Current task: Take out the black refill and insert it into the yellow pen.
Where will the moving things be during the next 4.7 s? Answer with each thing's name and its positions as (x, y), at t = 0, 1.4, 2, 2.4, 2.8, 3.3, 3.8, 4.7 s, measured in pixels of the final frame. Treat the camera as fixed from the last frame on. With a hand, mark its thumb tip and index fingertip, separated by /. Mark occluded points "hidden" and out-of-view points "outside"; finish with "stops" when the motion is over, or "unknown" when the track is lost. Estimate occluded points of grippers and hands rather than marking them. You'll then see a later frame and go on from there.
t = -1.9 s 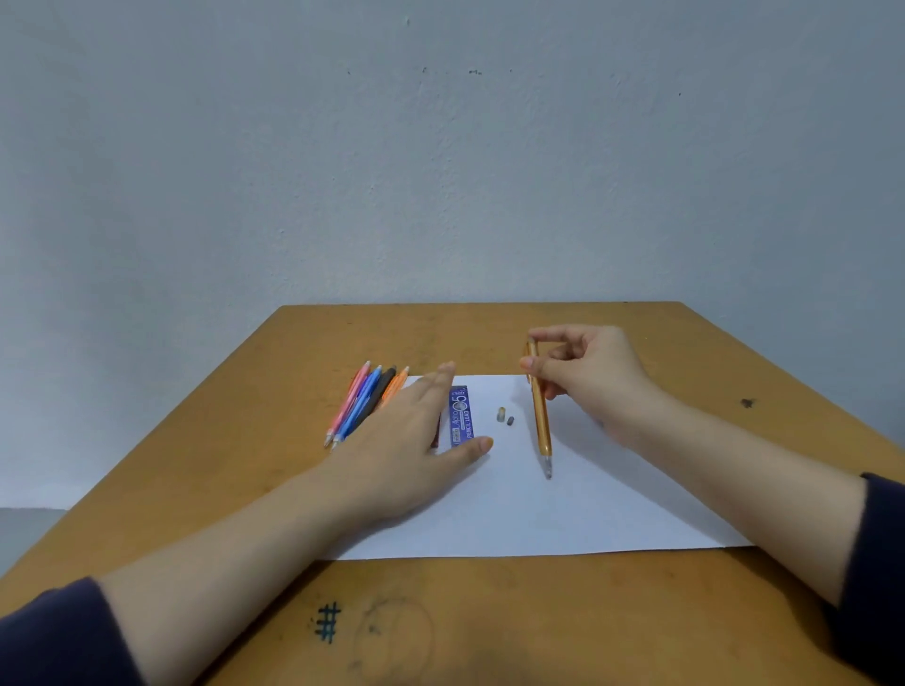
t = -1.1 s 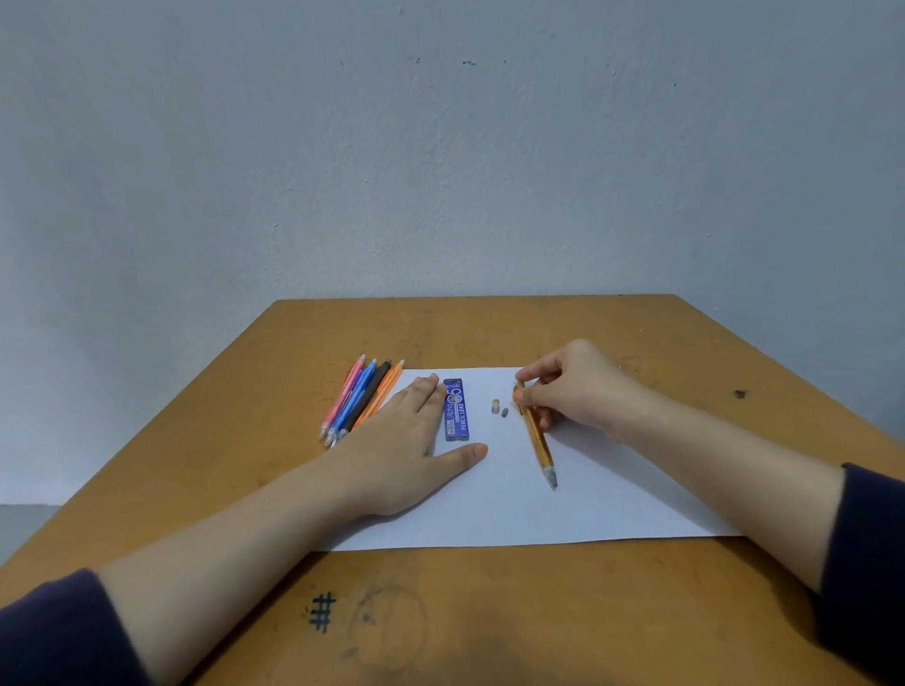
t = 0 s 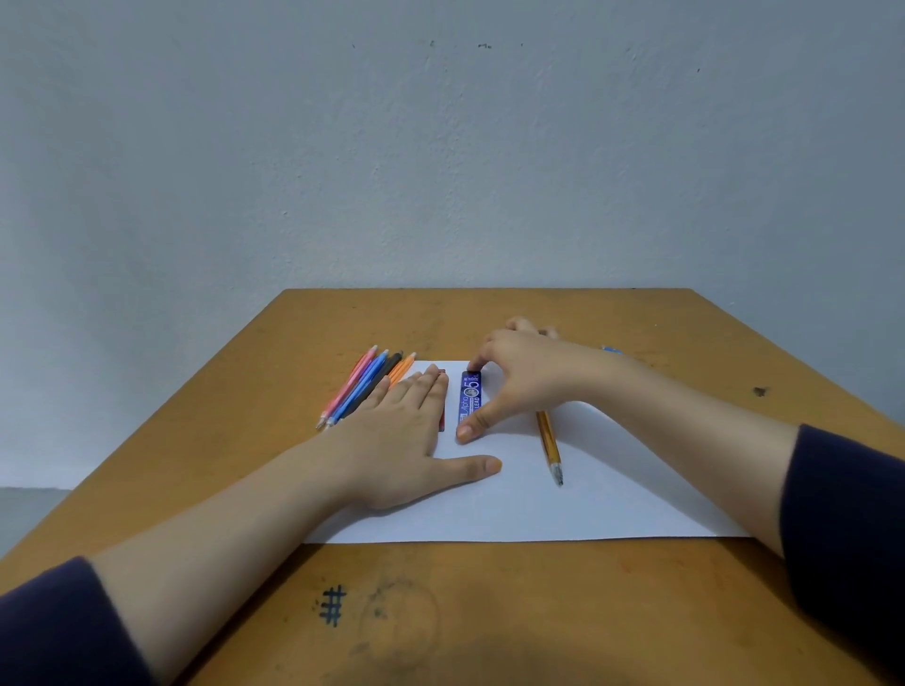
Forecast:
blue lead refill case: (471, 403) (458, 333) (462, 342) (467, 342) (501, 324) (521, 319) (504, 333) (503, 337)
left hand: (495, 462)/(451, 368) (440, 353)/(457, 306) (434, 359)/(461, 321) (461, 361)/(467, 324) (472, 354)/(485, 335) (401, 311)/(485, 364) (400, 313)/(494, 374) (399, 315)/(498, 376)
right hand: (449, 432)/(466, 370) (490, 345)/(479, 309) (499, 344)/(484, 314) (490, 352)/(475, 324) (501, 316)/(495, 307) (512, 322)/(488, 294) (520, 326)/(489, 264) (530, 333)/(487, 306)

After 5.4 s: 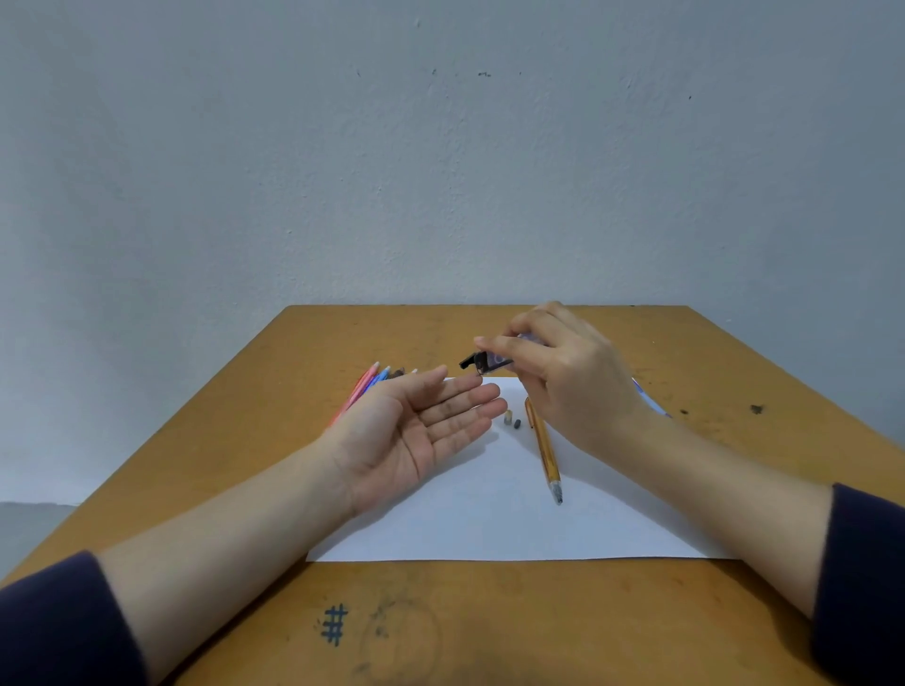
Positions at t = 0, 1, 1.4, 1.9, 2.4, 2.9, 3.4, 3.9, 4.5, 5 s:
blue lead refill case: (506, 352) (502, 353) (507, 348) (507, 353) (512, 355) (518, 355) (528, 348) (515, 327) (513, 339) (517, 346)
thin black pencil lead: (478, 375) (462, 369) (464, 360) (462, 361) (456, 355) (450, 349) (453, 346) hidden hidden hidden
left hand: (458, 377)/(490, 391) (454, 379)/(456, 385) (443, 368)/(448, 371) (443, 369)/(445, 361) (433, 364)/(436, 352) (416, 349)/(419, 340) (419, 347)/(426, 336) (438, 364)/(447, 351) stops
right hand: (521, 344)/(487, 334) (513, 351)/(481, 327) (514, 352)/(490, 320) (506, 359)/(484, 325) (503, 363)/(487, 322) (508, 364)/(493, 324) (516, 357)/(501, 318) (506, 343)/(507, 287) (502, 352)/(498, 292) (508, 342)/(505, 290)

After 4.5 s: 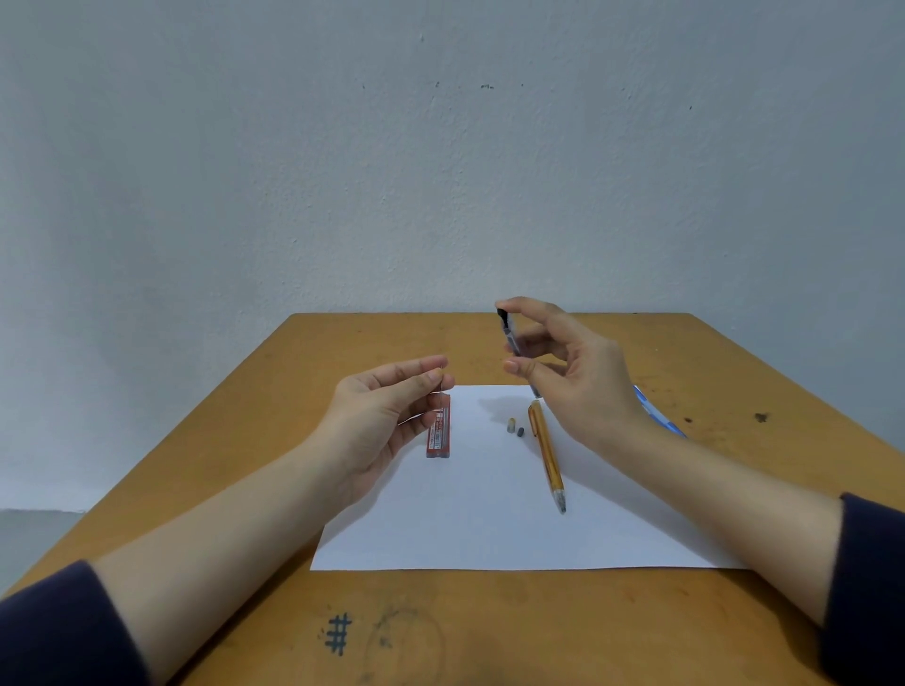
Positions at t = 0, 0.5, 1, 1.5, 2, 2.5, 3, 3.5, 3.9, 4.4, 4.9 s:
yellow mechanical pencil: (547, 455) (547, 455) (547, 455) (547, 455) (547, 455) (547, 455) (547, 455) (547, 455) (550, 461) (517, 394) (528, 378)
blue lead refill case: (516, 348) (520, 355) (483, 413) (468, 432) (475, 440) (467, 428) stops
left hand: (443, 378)/(449, 364) (441, 379)/(446, 364) (437, 375)/(443, 362) (436, 377)/(442, 363) (436, 378)/(442, 365) (437, 379)/(449, 366) (441, 383)/(451, 370) (450, 392)/(451, 374) (450, 396)/(450, 382) (451, 397)/(451, 382) (445, 382)/(452, 367)
right hand: (504, 360)/(501, 301) (510, 350)/(508, 299) (465, 427)/(459, 367) (453, 461)/(453, 417) (480, 463)/(448, 429) (464, 447)/(448, 416) (459, 443)/(445, 416) (504, 416)/(501, 384) (547, 439)/(538, 416) (518, 393)/(481, 352) (520, 375)/(488, 350)

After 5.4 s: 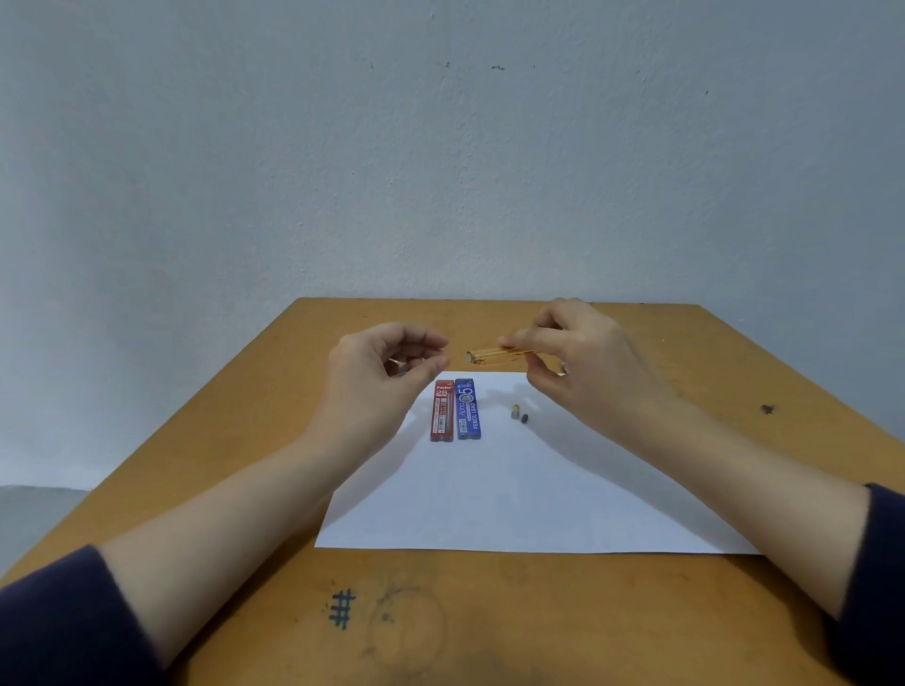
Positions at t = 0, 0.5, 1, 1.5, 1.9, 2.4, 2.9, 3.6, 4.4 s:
yellow mechanical pencil: (534, 351) (530, 356) (528, 359) (527, 373) (501, 385) (493, 390) (493, 389) (493, 385) (423, 340)
thin black pencil lead: (454, 362) (454, 362) (450, 361) (438, 353) (428, 335) (434, 318) (449, 325) hidden hidden
left hand: (446, 360)/(450, 343) (454, 365)/(459, 351) (454, 368)/(454, 347) (452, 364)/(452, 330) (448, 345)/(396, 274) (440, 334)/(427, 284) (440, 333)/(444, 304) (441, 333)/(451, 308) (428, 322)/(443, 289)
right hand: (539, 357)/(504, 340) (533, 359)/(498, 342) (529, 362)/(496, 344) (511, 373)/(482, 349) (490, 381)/(472, 354) (478, 388)/(465, 352) (479, 386)/(462, 349) (484, 383)/(465, 348) (512, 356)/(491, 338)

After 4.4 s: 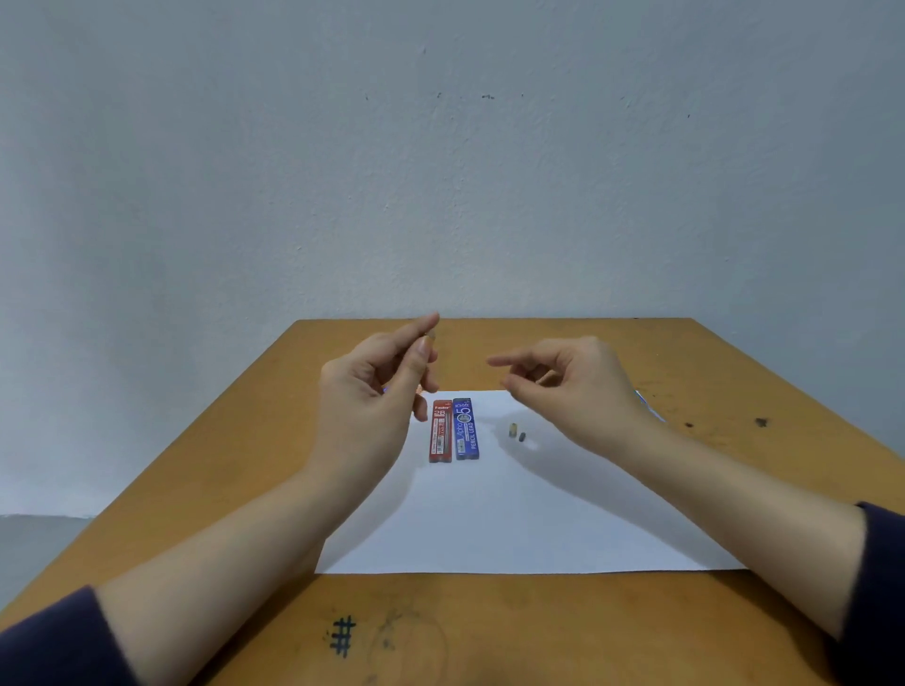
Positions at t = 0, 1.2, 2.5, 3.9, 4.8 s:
yellow mechanical pencil: (419, 365) (431, 397) (435, 393) (435, 404) (435, 406)
small dark pencil eraser: (522, 437) (492, 383) (486, 370) (479, 383) (479, 386)
left hand: (424, 345)/(438, 313) (459, 393)/(475, 370) (465, 393)/(471, 371) (465, 404)/(471, 382) (461, 403)/(469, 383)
right hand: (507, 376)/(486, 358) (491, 381)/(492, 386) (482, 376)/(472, 371) (487, 379)/(477, 376) (509, 419)/(507, 417)

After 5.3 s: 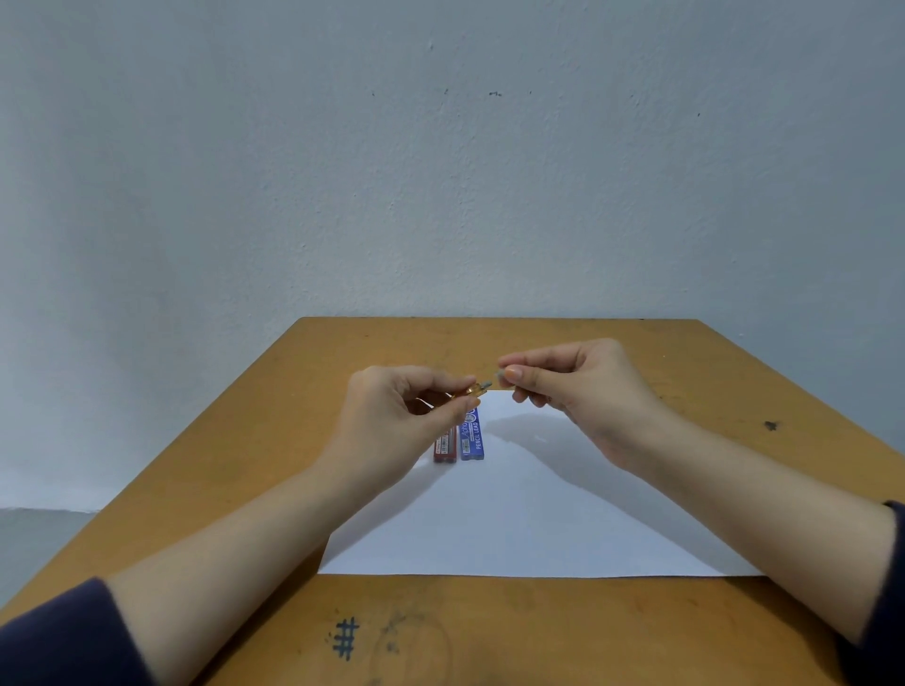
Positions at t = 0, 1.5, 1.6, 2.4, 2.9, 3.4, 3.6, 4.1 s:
yellow mechanical pencil: (440, 405) (444, 409) (441, 410) (515, 409) (575, 406) stops
small translucent pencil cap: (502, 375) (487, 391) (493, 380) (546, 338) (608, 336) (609, 341) (610, 343) (611, 349)
left hand: (468, 405)/(477, 382) (478, 407)/(481, 392) (476, 407)/(491, 379) (502, 422)/(505, 420) (504, 396)/(576, 490) (503, 390)/(584, 504) stops
right hand: (504, 376)/(497, 366) (487, 399)/(482, 382) (492, 390)/(487, 376) (538, 331)/(520, 331) (591, 328)/(613, 358) (591, 341)/(615, 363) (592, 345)/(614, 365) (591, 345)/(606, 356)

